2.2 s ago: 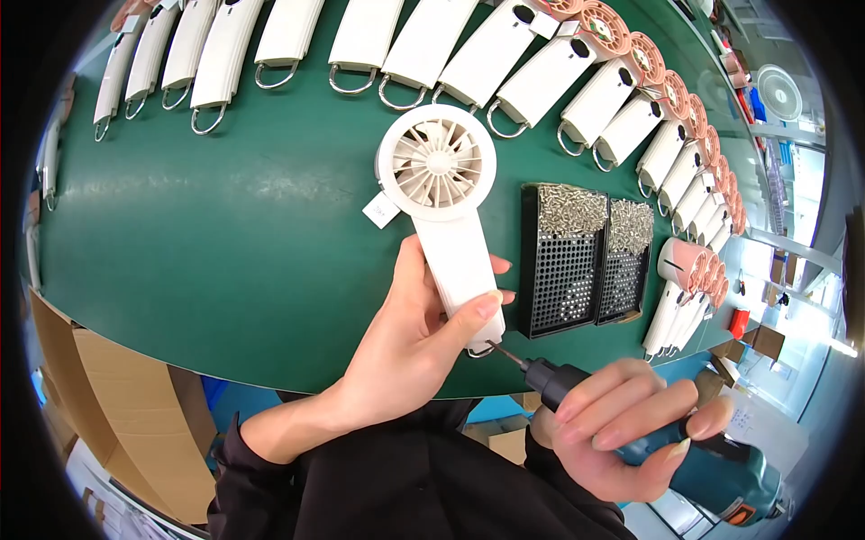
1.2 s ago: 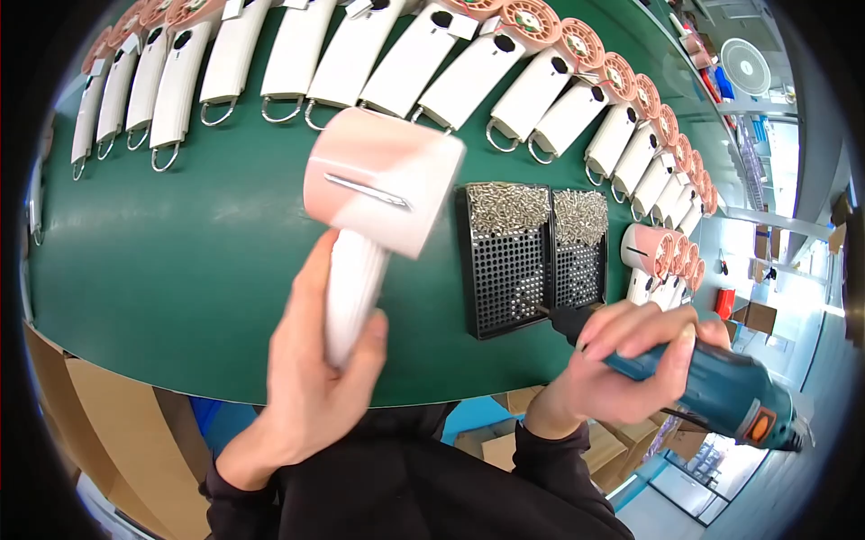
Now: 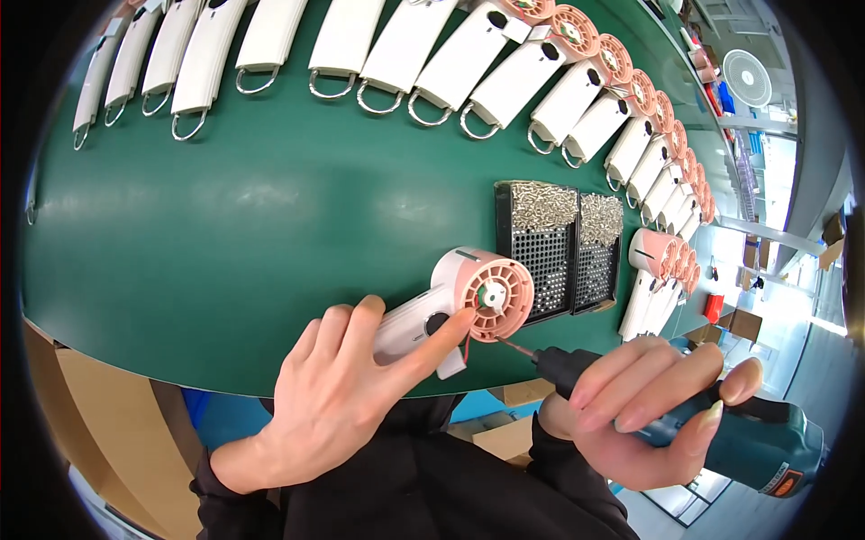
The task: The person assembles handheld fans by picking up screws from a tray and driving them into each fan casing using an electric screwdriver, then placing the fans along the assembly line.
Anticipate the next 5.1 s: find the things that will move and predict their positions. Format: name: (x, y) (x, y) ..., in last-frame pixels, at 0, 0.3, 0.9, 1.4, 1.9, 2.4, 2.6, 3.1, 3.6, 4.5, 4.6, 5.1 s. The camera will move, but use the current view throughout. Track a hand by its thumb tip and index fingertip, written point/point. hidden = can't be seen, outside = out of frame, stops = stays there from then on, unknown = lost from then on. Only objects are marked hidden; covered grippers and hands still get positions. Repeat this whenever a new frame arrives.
white and pink handheld fan: (439, 310) (436, 310) (435, 308) (435, 308) (438, 307) (437, 313) (434, 315) (439, 330) stops
teal electric screwdriver: (689, 425) (675, 439) (676, 461) (655, 491) (663, 458) (634, 481) (637, 466) (692, 382) (683, 370) (688, 425) (687, 424) (656, 432)
left hand: (381, 356)/(456, 313) (386, 357)/(453, 311) (436, 385)/(461, 353) (457, 387)/(471, 361) (418, 346)/(465, 282) (409, 352)/(468, 304) (400, 361)/(469, 313) (390, 367)/(457, 326) unknown
right hand: (717, 427)/(735, 381) (698, 444)/(725, 397) (717, 489)/(735, 435) outside/(743, 475) (667, 472)/(707, 422) (569, 467)/(624, 428) (587, 475)/(651, 428) (701, 367)/(719, 349) (677, 341)/(689, 327) (729, 435)/(749, 389) (724, 428)/(746, 381) (629, 395)/(663, 366)

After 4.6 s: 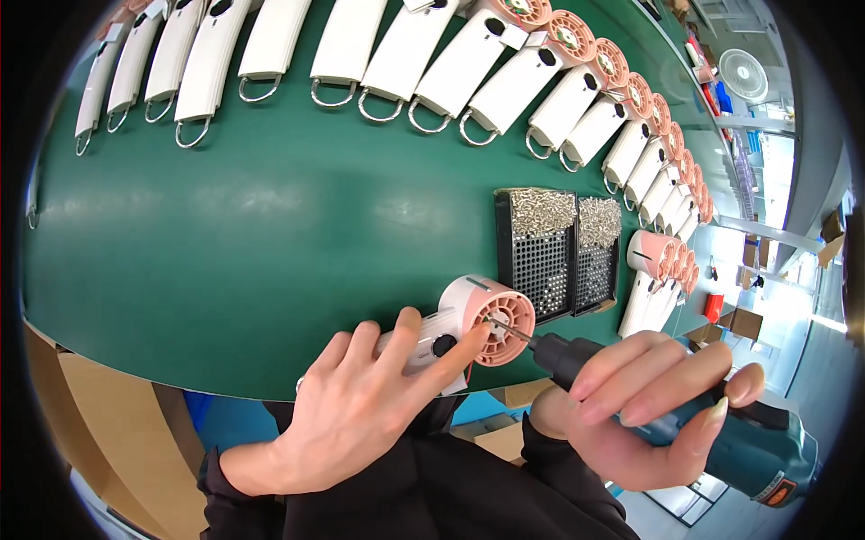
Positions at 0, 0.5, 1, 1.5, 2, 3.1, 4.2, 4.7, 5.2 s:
white and pink handheld fan: (443, 332) (443, 333) (442, 333) (434, 327) (415, 287) (439, 298) (399, 288) (444, 245) (118, 236)
teal electric screwdriver: (683, 423) (651, 430) (655, 440) (674, 423) (712, 310) (699, 396) (627, 321) (678, 430) (635, 294)
left hand: (403, 371)/(468, 328) (404, 374)/(464, 333) (410, 370)/(470, 331) (383, 372)/(449, 323) (391, 324)/(440, 268) (381, 345)/(452, 292) (374, 343)/(375, 270) (434, 321)/(431, 229) (148, 289)/(110, 252)
right hand: (719, 426)/(741, 380) (624, 394)/(657, 367) (580, 433)/(640, 387) (711, 454)/(736, 420) (704, 266)/(708, 261) (724, 420)/(756, 376) (542, 322)/(590, 263) (693, 409)/(698, 396) (620, 304)/(625, 290)

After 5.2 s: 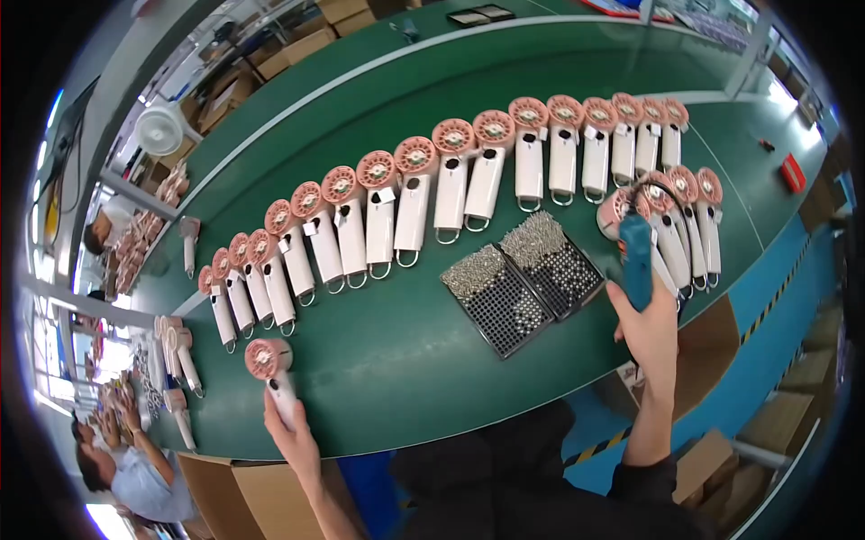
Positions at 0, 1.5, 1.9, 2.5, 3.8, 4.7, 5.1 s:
white and pink handheld fan: (189, 242) (212, 220) (173, 202) (334, 354) (380, 333) (373, 328) (389, 378)
teal electric screwdriver: (635, 263) (675, 206) (620, 190) (528, 275) (436, 353) (481, 348) (507, 305)
left hand: (300, 404)/(273, 388) (218, 240)/(207, 247) (185, 224)/(192, 225) (364, 378)/(359, 357) (426, 347)/(407, 324) (419, 366)/(389, 333) (396, 406)/(367, 375)
right hand: (619, 284)/(628, 266) (679, 221)/(644, 171) (637, 174)/(608, 127) (487, 272)/(513, 231) (438, 362)/(430, 311) (481, 348)/(475, 295) (491, 293)/(507, 260)

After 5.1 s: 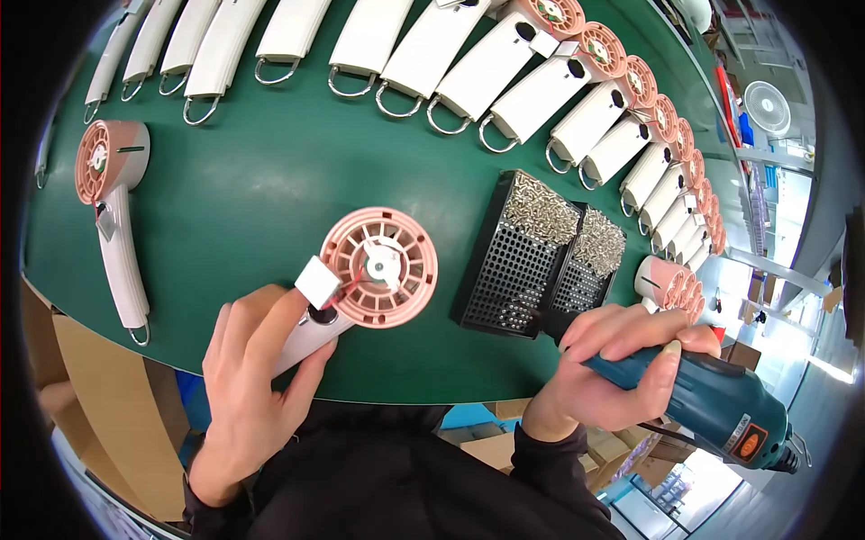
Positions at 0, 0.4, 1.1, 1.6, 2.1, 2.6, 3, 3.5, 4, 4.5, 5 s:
white and pink handheld fan: (338, 305) (379, 314) (394, 319) (394, 314) (384, 313) (385, 312) (382, 312) (383, 331) (384, 333) (386, 331) (374, 317)
teal electric screwdriver: (676, 389) (679, 410) (571, 518) (583, 506) (671, 415) (665, 413) (664, 416) (649, 503) (546, 516) outside (705, 386)
left hand: (317, 341)/(301, 288) (326, 356)/(391, 314) (334, 365)/(408, 318) (335, 364)/(409, 318) (328, 357)/(400, 316) (329, 355)/(398, 315) (326, 355)/(397, 315) (332, 371)/(399, 335) (336, 375)/(401, 338) (333, 372)/(397, 334) (331, 359)/(386, 324)
right hand: (675, 365)/(693, 331) (701, 403)/(715, 360) (551, 528)/(618, 466) (535, 538)/(604, 479) (675, 410)/(697, 364) (662, 391)/(674, 355) (665, 394)/(681, 358) outside/(738, 483) (537, 518)/(598, 427) outside/(681, 496) (717, 358)/(726, 332)

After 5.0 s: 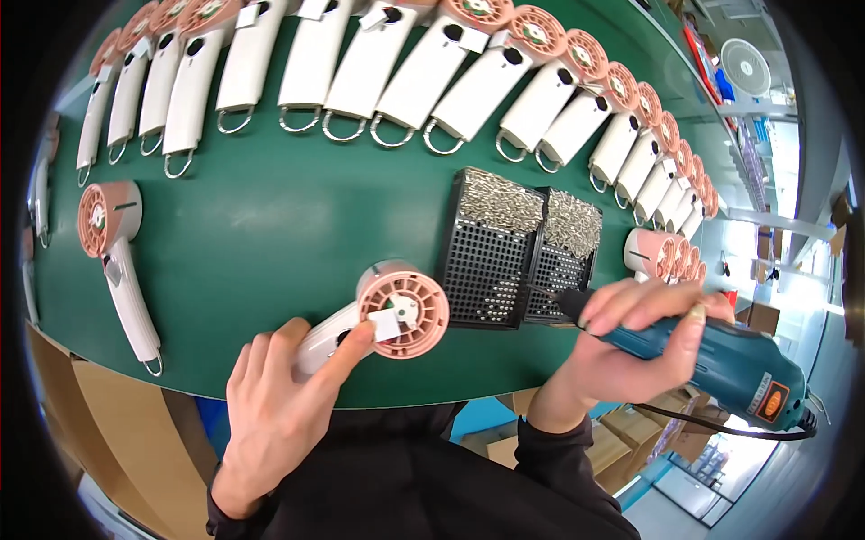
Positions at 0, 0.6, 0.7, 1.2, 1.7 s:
teal electric screwdriver: (696, 354) (705, 330) (698, 324) (699, 340) (653, 458)
right hand: (704, 321)/(712, 292) (700, 293)/(708, 273) (696, 289)/(699, 272) (713, 307)/(716, 286) (697, 500)/(742, 416)

